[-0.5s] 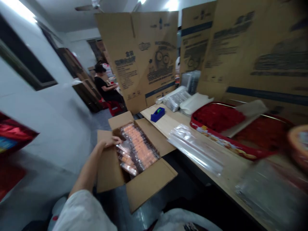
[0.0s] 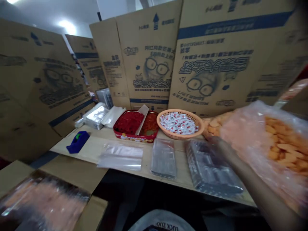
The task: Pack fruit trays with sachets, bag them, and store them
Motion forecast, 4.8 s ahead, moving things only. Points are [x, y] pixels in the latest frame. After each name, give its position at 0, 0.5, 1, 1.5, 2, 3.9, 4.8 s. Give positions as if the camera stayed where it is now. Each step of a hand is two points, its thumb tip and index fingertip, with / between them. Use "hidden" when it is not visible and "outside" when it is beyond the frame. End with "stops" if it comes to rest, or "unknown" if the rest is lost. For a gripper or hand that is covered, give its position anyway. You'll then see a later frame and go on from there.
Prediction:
clear compartment tray: hidden hidden [219, 161] [218, 166] [220, 154] [204, 153] [165, 153]
orange mango-shaped candy: hidden hidden hidden hidden hidden [195, 135] [159, 138]
orange mango-shaped candy: hidden hidden hidden hidden hidden [245, 122] [166, 137]
right hand: [208, 142]/[206, 142] [208, 139]/[206, 141] [226, 132]/[221, 129] [295, 152]/[290, 151] [280, 127]/[280, 128] [234, 126]/[234, 123] [178, 133]/[174, 130]

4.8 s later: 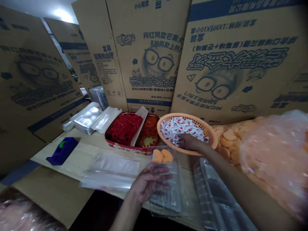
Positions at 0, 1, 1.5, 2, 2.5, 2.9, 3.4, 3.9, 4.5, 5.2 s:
clear compartment tray: [165, 180] [152, 173] [149, 173] [139, 173] [123, 165] [117, 162] stops
orange mango-shaped candy: [157, 156] [144, 151] [140, 153] [130, 154] [111, 153] [106, 152] stops
orange mango-shaped candy: [167, 156] [151, 149] [148, 151] [137, 152] [118, 149] [112, 148] stops
white and red sachet: hidden [149, 166] [142, 168] [132, 168] [114, 164] [110, 162] stops
white and red sachet: hidden [152, 158] [156, 165] [145, 164] [125, 158] [120, 155] stops
small orange gummy: hidden hidden hidden hidden hidden [143, 145] [130, 160] [127, 162] stops
left hand: [160, 178]/[162, 166] [148, 182]/[151, 160] [141, 181]/[144, 161] [131, 180]/[133, 162] [111, 171]/[115, 158] [108, 167]/[110, 155] [109, 165]/[112, 154] [110, 164]/[112, 154] [112, 163]/[113, 156] [109, 163]/[111, 154]
right hand: [182, 144]/[177, 139] [149, 164]/[150, 163] [155, 165]/[154, 166] [146, 156]/[143, 154] unknown

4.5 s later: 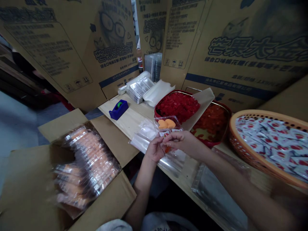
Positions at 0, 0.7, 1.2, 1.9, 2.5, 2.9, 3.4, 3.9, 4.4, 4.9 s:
clear compartment tray: [169, 136] [171, 137] [171, 137] [167, 136] [178, 148] [180, 156] [179, 159] [190, 174] [207, 187] [240, 195]
orange mango-shaped candy: [162, 124] [161, 124] [160, 123] [157, 124] [169, 131] [172, 137] [172, 140] [187, 150] [198, 156] [242, 162]
orange mango-shaped candy: [170, 123] [169, 123] [168, 122] [165, 122] [178, 131] [182, 138] [183, 141] [195, 150] [212, 161] [264, 175]
white and red sachet: [165, 134] [165, 135] [163, 134] [160, 135] [171, 144] [172, 150] [172, 153] [183, 166] [194, 174] [229, 176]
white and red sachet: [176, 133] [177, 132] [176, 132] [172, 132] [185, 144] [188, 151] [188, 155] [203, 172] [219, 188] [258, 202]
small orange gummy: [183, 145] [183, 145] [182, 146] [178, 144] [192, 160] [192, 170] [191, 174] [207, 199] [220, 213] [249, 223]
small orange gummy: [167, 149] [167, 150] [166, 149] [162, 149] [171, 160] [171, 169] [169, 172] [180, 189] [188, 196] [211, 188]
small red gummy: hidden hidden hidden hidden [182, 160] [183, 169] [181, 173] [194, 192] [204, 204] [230, 207]
clear plastic tray lid: hidden hidden hidden hidden [221, 188] [221, 188] [224, 182] [198, 186] [207, 188] [243, 198]
left hand: [164, 139]/[166, 132] [163, 137]/[165, 129] [162, 137]/[164, 130] [158, 137]/[159, 129] [169, 146]/[172, 140] [170, 153]/[173, 144] [171, 155]/[173, 147] [175, 157]/[186, 160] [196, 179]/[200, 167] [188, 144]/[184, 141]
right hand: [166, 143]/[165, 144] [186, 146]/[183, 144] [183, 144]/[182, 145] [183, 117]/[180, 119] [208, 150]/[204, 144] [223, 154]/[221, 149] [240, 155]/[230, 153] [193, 139]/[188, 142] [214, 159]/[211, 154] [258, 187]/[252, 177]

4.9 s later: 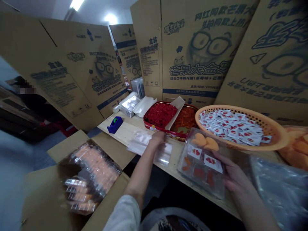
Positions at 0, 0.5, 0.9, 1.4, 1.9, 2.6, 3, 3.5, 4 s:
clear compartment tray: [203, 163] [210, 167] [205, 163] [205, 158] [215, 141] [212, 121] [209, 121] [209, 126] [207, 127]
orange mango-shaped candy: [199, 140] [207, 144] [203, 141] [207, 136] [226, 125] [233, 108] [227, 108] [226, 113] [224, 114]
orange mango-shaped candy: [211, 144] [220, 149] [216, 146] [221, 142] [238, 133] [243, 116] [239, 117] [236, 123] [235, 123]
white and red sachet: [195, 152] [200, 156] [196, 153] [199, 147] [211, 131] [211, 113] [204, 115] [205, 121] [203, 123]
white and red sachet: [213, 163] [220, 169] [214, 165] [215, 159] [225, 146] [220, 127] [215, 129] [214, 135] [213, 136]
small orange gummy: [211, 180] [217, 185] [210, 180] [208, 173] [213, 156] [205, 136] [203, 139] [200, 142] [199, 144]
small orange gummy: [187, 164] [191, 168] [187, 165] [187, 156] [195, 137] [192, 118] [185, 121] [187, 127] [185, 129]
small red gummy: [199, 173] [204, 178] [199, 173] [198, 165] [204, 147] [198, 128] [194, 130] [193, 135] [192, 138]
clear plastic tray lid: [203, 163] [210, 167] [205, 163] [205, 158] [215, 141] [214, 121] [211, 120] [211, 126] [208, 126]
clear plastic bag: [150, 146] [154, 148] [155, 146] [157, 145] [164, 141] [167, 149] [163, 157] [157, 154] [158, 154]
left hand: [171, 140]/[168, 138] [159, 142]/[158, 139] [159, 136]/[159, 136] [162, 135]/[162, 136] [165, 133]/[163, 130] [172, 144]/[166, 141] [173, 139]/[167, 140] [167, 135]/[162, 138] [166, 135]/[161, 138]
right hand: [210, 154]/[207, 148] [217, 157]/[212, 151] [213, 153]/[209, 149] [215, 150]/[212, 144] [232, 140]/[231, 134] [233, 120]/[232, 115] [228, 122]/[228, 118] [221, 129]/[222, 123] [220, 130]/[220, 124]

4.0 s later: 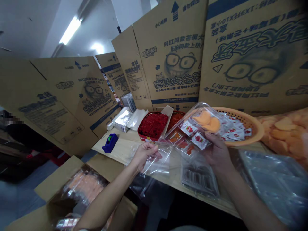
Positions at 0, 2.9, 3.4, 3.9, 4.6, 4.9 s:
clear compartment tray: hidden hidden [279, 190] [279, 190] [274, 187] [291, 203]
right hand: [203, 133]/[202, 128] [256, 149]/[253, 145] [261, 155]/[257, 154] [259, 153]/[254, 154] [288, 143]/[277, 141] outside

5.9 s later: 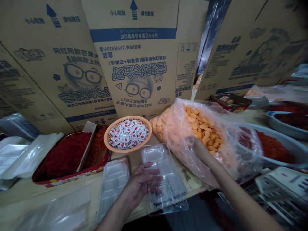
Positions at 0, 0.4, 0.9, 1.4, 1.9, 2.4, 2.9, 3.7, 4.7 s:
clear compartment tray: [164, 180] [164, 180] [162, 179] [152, 181] [145, 183] [118, 189] [106, 186] [107, 182] [107, 182]
orange mango-shaped candy: hidden [203, 134] [156, 158] [136, 167] [131, 170] [96, 174] [83, 173] [75, 175] [75, 176]
orange mango-shaped candy: hidden [210, 133] [159, 151] [146, 166] [140, 170] [105, 169] [93, 167] [82, 167] [83, 170]
white and red sachet: hidden hidden hidden hidden hidden hidden hidden [90, 169] [95, 177]
left hand: [153, 176]/[151, 165] [151, 179]/[150, 168] [146, 185]/[146, 170] [138, 192]/[139, 174] [130, 198]/[131, 177] [94, 201]/[97, 180] [83, 198]/[86, 180] [83, 200]/[83, 179] [80, 204]/[81, 182]
right hand: [189, 144]/[188, 140] [201, 136]/[204, 133] [160, 154]/[157, 154] [150, 157]/[148, 157] [137, 161]/[136, 158] [129, 148]/[125, 145] [121, 142]/[123, 139] [84, 174]/[86, 170] [90, 168]/[94, 169]

